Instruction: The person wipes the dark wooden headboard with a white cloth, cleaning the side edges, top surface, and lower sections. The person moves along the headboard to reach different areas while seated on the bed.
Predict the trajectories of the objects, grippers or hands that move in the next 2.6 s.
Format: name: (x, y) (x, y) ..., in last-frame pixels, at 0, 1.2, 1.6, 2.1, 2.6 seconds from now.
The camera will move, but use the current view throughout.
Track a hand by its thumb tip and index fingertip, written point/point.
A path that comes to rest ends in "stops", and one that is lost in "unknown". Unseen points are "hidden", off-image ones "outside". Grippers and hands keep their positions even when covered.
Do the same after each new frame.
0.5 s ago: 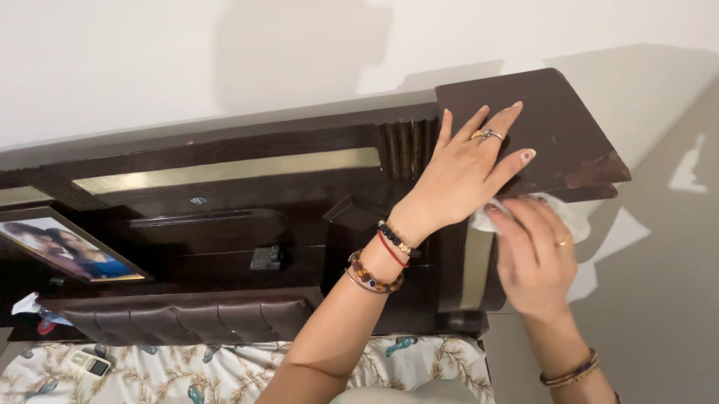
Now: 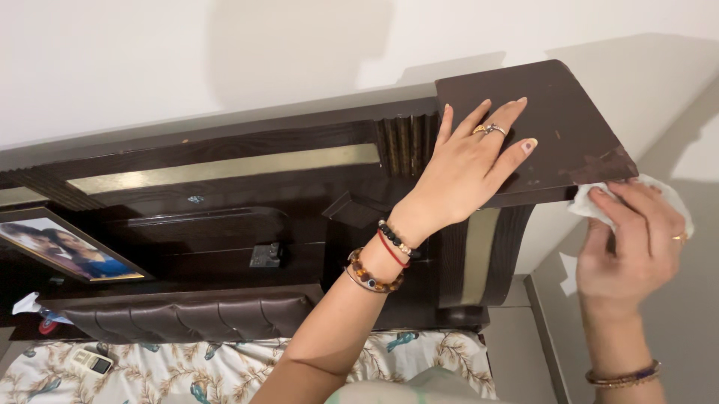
white cloth: (629, 204) (663, 204) (579, 158) (571, 108) (598, 128)
left hand: (527, 150)/(517, 99) (533, 147)/(519, 97) (534, 156)/(516, 105) (555, 162)/(533, 119) (559, 152)/(527, 115)
right hand: (609, 216)/(596, 199) (637, 181)/(711, 173) (580, 159)/(580, 139) (557, 91)/(554, 78) (606, 81)/(604, 78)

